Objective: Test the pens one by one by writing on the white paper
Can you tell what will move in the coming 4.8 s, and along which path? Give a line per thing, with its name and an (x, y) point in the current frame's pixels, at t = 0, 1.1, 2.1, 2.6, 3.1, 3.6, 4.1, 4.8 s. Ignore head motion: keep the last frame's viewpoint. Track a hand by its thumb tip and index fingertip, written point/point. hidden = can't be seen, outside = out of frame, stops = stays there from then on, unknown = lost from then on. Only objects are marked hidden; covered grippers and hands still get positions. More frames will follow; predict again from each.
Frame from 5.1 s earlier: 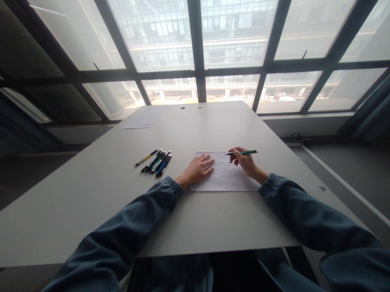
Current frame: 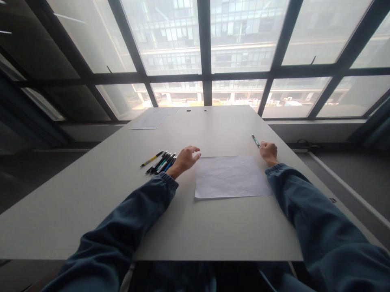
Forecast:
yellow pen with black grip: (151, 159) (154, 147) (220, 153) (223, 154) stops
left hand: (200, 154)/(200, 151) (158, 150)/(159, 147) (213, 155)/(209, 154) (209, 156)/(209, 153) stops
right hand: (262, 142)/(260, 147) (263, 142)/(259, 145) (236, 153)/(235, 152) (236, 155)/(237, 153) stops

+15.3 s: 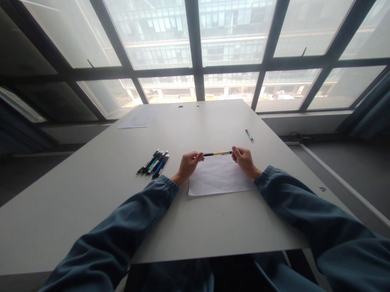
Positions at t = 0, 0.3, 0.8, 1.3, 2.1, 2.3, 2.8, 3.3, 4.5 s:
left hand: (204, 153)/(204, 161) (204, 153)/(204, 156) (204, 154)/(204, 155) (203, 155)/(202, 161) (202, 155)/(200, 163) (202, 155)/(199, 164) (201, 154)/(203, 159) (204, 155)/(204, 153) (203, 154)/(204, 150)
right hand: (233, 146)/(234, 158) (232, 146)/(231, 155) (227, 152)/(227, 155) (227, 152)/(228, 158) (227, 153)/(227, 158) (226, 154)/(227, 158) (227, 153)/(227, 155) stops

